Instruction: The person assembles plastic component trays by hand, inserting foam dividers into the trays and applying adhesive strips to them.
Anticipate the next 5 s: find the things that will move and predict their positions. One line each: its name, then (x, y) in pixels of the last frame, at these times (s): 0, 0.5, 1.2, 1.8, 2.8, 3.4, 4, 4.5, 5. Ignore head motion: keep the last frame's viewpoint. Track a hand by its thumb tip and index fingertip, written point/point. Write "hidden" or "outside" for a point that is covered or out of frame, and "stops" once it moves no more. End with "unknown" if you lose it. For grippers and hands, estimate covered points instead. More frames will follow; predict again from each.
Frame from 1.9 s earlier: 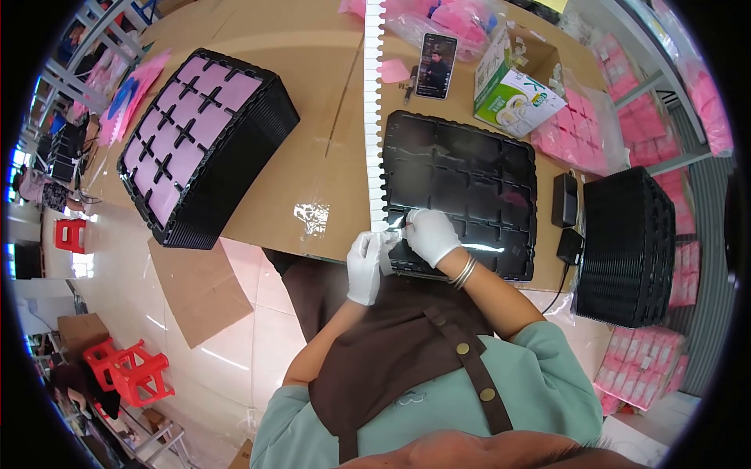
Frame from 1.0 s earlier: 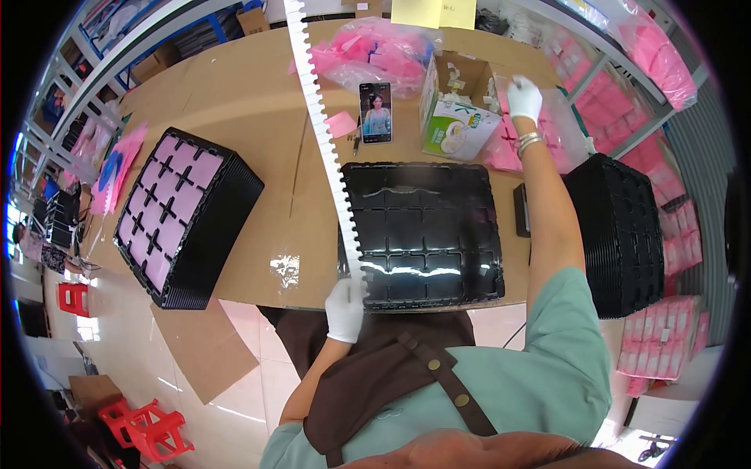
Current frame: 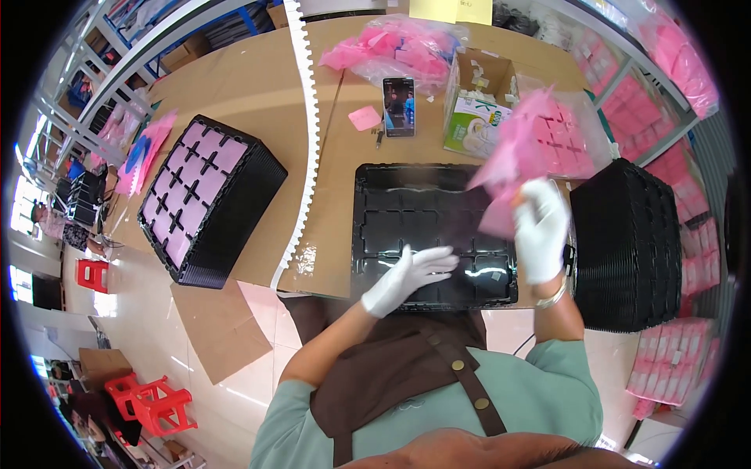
pink foam divider sheet: (514, 158) (458, 245) (435, 248) (426, 246) (434, 242) (438, 235) (438, 233) (437, 233) (425, 235)
left hand: (404, 245)/(442, 250) (404, 254)/(411, 252) (389, 232)/(385, 210) (362, 243)/(343, 222) (373, 242)/(356, 216) (371, 229)/(355, 206) (375, 232)/(357, 205) (373, 235)/(355, 210) (338, 231)/(334, 225)
right hand: (517, 199)/(519, 195) (415, 298)/(416, 294) (487, 255)/(501, 257) (492, 266)/(507, 256) (499, 234)/(506, 221) (490, 230)/(493, 231) (495, 234)/(509, 215) (499, 232)/(511, 215) (448, 189)/(455, 178)

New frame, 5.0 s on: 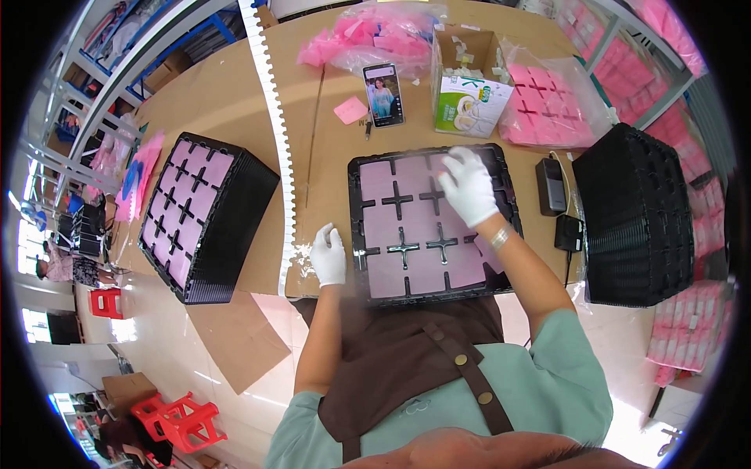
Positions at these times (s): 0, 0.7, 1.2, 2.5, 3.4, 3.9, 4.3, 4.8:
left hand: (336, 232)/(331, 226) (343, 234)/(341, 231) (342, 235)/(342, 232) (397, 204)/(377, 179) (393, 321)/(388, 288) (327, 225)/(325, 226) stops
right hand: (441, 174)/(446, 162) (381, 103)/(387, 74) (425, 210)/(428, 190) (483, 158)/(478, 157) (496, 270)/(500, 275) (394, 136)/(414, 117) (385, 120)/(399, 108) (387, 120)/(401, 110)

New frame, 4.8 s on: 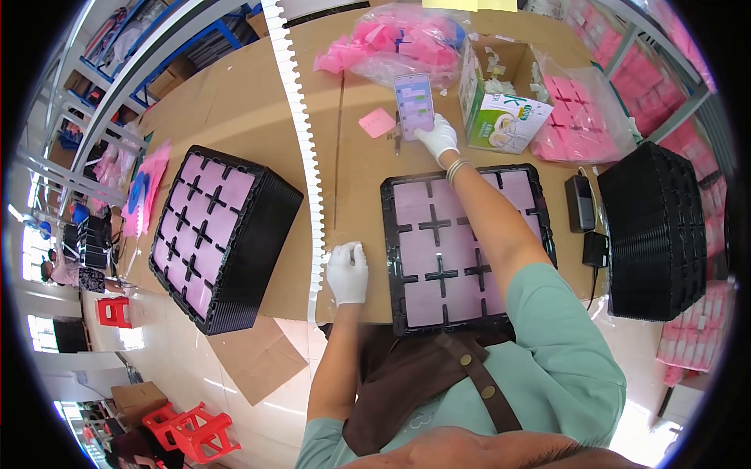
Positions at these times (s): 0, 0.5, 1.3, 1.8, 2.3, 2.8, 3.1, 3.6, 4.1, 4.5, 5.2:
left hand: (358, 247)/(357, 247) (356, 251)/(356, 246) (345, 264)/(348, 256) (312, 273)/(336, 238) (364, 290)/(359, 263) (369, 275)/(373, 261) (448, 298)/(452, 290) (435, 296)/(442, 299) (465, 319)/(460, 324) (458, 316)/(453, 322) (360, 288)/(360, 294)
right hand: (414, 131)/(428, 120) (412, 128)/(431, 116) (403, 208)/(410, 198) (372, 329)/(378, 326) (380, 343)/(386, 332) (388, 340)/(395, 345) (450, 230)/(432, 233) (451, 239)/(428, 235) (457, 249)/(429, 217) (409, 268)/(404, 242) (415, 142)/(431, 119)

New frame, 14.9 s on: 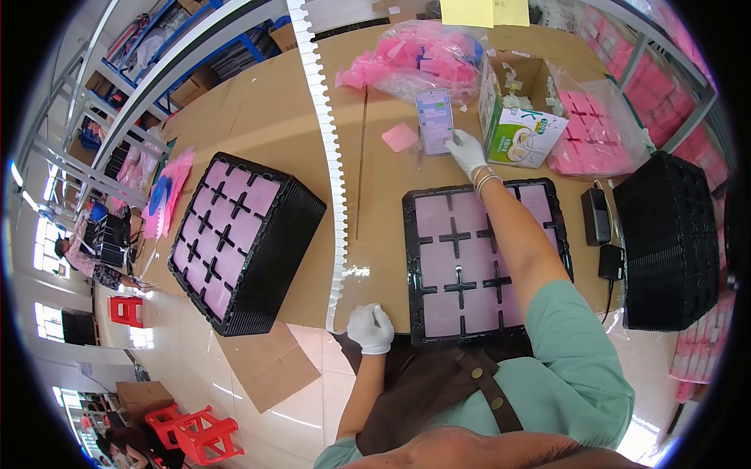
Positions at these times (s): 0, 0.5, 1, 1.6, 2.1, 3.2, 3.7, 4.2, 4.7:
long white notched adhesive strip: (333, 164) (333, 164) (333, 164) (333, 164) (333, 164) (332, 194) (349, 177) stops
pink foam divider sheet: (479, 260) (479, 260) (479, 260) (479, 260) (479, 260) (479, 260) (494, 258) (419, 257) (208, 239)
black plastic component tray: (483, 260) (483, 260) (483, 260) (483, 260) (483, 260) (483, 260) (492, 258) (418, 260) (213, 242)
left hand: (376, 307)/(377, 306) (376, 307)/(377, 307) (376, 308)/(377, 308) (376, 307)/(377, 306) (374, 307)/(376, 308) (346, 264)/(342, 265) (426, 306)/(409, 298) (344, 347)/(327, 330) (200, 292)/(200, 291)
right hand: (443, 141)/(446, 134) (432, 143)/(452, 130) (436, 139)/(447, 129) (447, 132)/(446, 130) (444, 131)/(444, 131) (466, 243)/(462, 236) (574, 239)/(578, 234) (601, 236)/(600, 222) (535, 278)/(533, 267)

